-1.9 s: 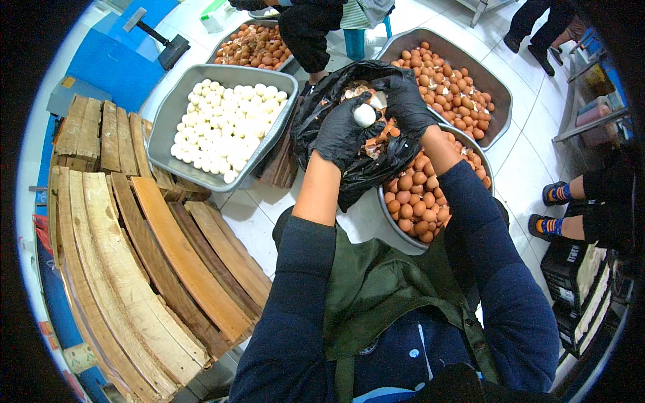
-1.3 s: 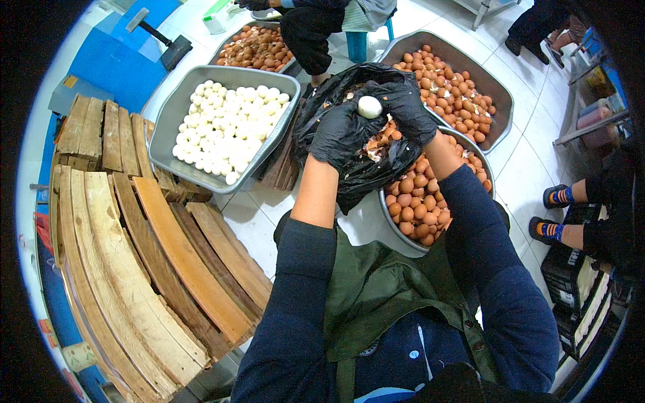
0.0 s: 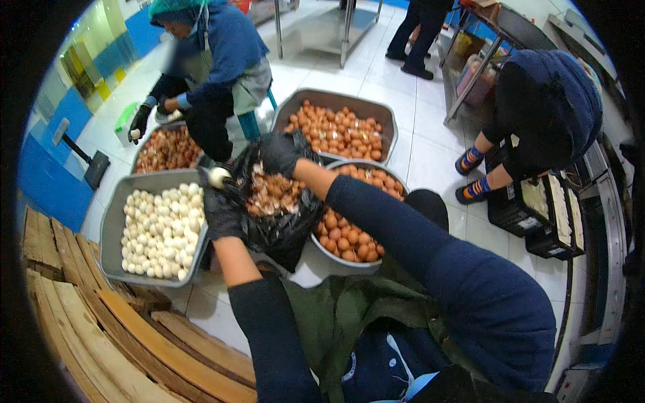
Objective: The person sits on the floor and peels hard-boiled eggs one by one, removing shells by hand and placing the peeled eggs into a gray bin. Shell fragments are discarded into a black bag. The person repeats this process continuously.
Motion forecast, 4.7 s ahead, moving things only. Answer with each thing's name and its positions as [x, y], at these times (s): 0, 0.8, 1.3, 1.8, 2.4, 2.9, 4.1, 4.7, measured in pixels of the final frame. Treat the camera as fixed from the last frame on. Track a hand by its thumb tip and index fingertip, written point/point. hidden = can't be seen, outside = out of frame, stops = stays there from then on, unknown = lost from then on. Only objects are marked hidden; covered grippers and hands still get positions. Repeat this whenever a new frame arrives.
hard-boiled egg: hidden hidden [300, 183] [268, 153] [260, 165] [254, 174] [260, 173] [251, 167]
left hand: [209, 170]/[219, 164] [181, 227]/[183, 238] [305, 171]/[310, 162] [282, 155]/[268, 142] [280, 160]/[267, 149] [266, 167]/[258, 157] [248, 153]/[247, 149] [239, 161]/[232, 145]
right hand: [258, 154]/[263, 151] [352, 243]/[346, 230] [332, 178]/[324, 170] [349, 180]/[340, 180] [262, 170]/[246, 144] [259, 165]/[250, 146] [255, 164]/[248, 156] [257, 166]/[249, 155]

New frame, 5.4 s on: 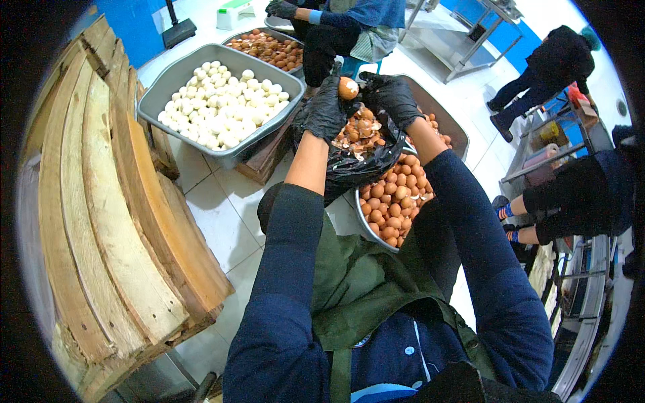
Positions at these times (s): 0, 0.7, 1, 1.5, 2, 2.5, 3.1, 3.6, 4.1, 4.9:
hard-boiled egg: [348, 88] [360, 109] [370, 103] [360, 89] [365, 106] [365, 93] [365, 89] [370, 97] [366, 82] [363, 95]
left hand: [334, 72]/[342, 71] [361, 104]/[365, 90] [371, 113]/[376, 91] [363, 87]/[357, 78] [358, 100]/[362, 92] [362, 107]/[363, 75] [360, 96]/[360, 76] [366, 87]/[369, 85] [371, 95]/[365, 73] [360, 87]/[366, 79]
right hand: [363, 89]/[367, 85] [365, 102]/[361, 95] [381, 101]/[373, 91] [370, 90]/[366, 82] [368, 100]/[361, 85] [373, 99]/[370, 88] [370, 90]/[366, 85] [372, 92]/[367, 89] [383, 90]/[384, 77] [365, 93]/[363, 81]

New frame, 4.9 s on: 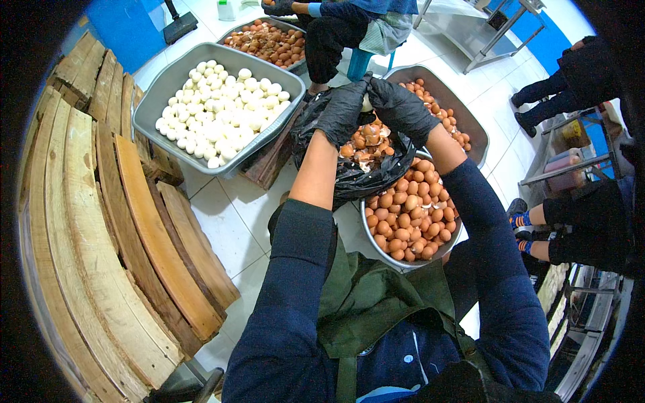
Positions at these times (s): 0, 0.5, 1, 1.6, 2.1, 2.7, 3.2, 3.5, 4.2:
hard-boiled egg: [367, 102] [370, 98] [369, 98] [365, 100] [356, 99] [410, 111] [360, 91] [359, 102] [367, 131]
left hand: [364, 92]/[371, 81] [376, 95]/[377, 83] [379, 111]/[374, 86] [373, 116]/[365, 79] [364, 96]/[359, 85] [380, 116]/[374, 82] [375, 108]/[347, 67] [367, 119]/[351, 74] [379, 124]/[388, 98]
right hand: [368, 101]/[365, 86] [373, 95]/[369, 83] [379, 94]/[380, 78] [397, 84]/[396, 69] [384, 103]/[379, 94] [403, 102]/[403, 92] [436, 88]/[435, 80] [395, 116]/[392, 105] [394, 94]/[389, 78]

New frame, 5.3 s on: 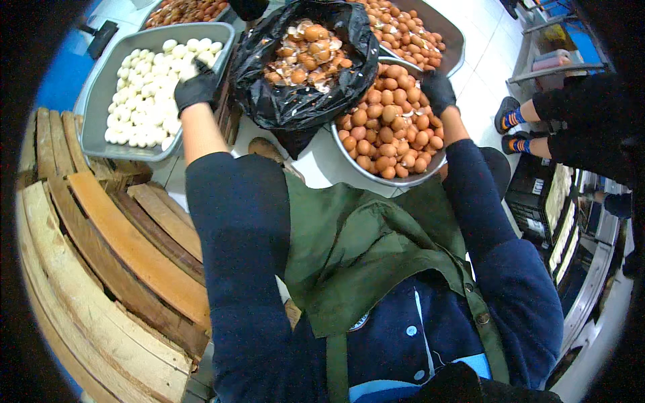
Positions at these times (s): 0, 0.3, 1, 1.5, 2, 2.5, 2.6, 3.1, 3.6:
pale tan egg: hidden [387, 113] [387, 50] [350, 6] [366, 27] [354, 23] [353, 25] [360, 45] [332, 36]
brown egg: hidden hidden hidden hidden hidden [397, 93] [401, 71] [400, 34] [397, 6]
left hand: [211, 68]/[199, 70] [162, 103]/[171, 89] [360, 60]/[363, 22] [341, 9]/outside [371, 24]/[375, 9] [364, 19]/[366, 4] [363, 18]/[365, 5] [379, 56]/[372, 18] [334, 15]/[351, 5]
right hand: [421, 79]/[422, 75] [395, 124]/[394, 109] [399, 52]/[382, 45] [345, 18]/[334, 6] [379, 115]/[379, 111] [389, 95]/[388, 90] [405, 75]/[399, 65] [400, 24]/[390, 18] [362, 27]/outside

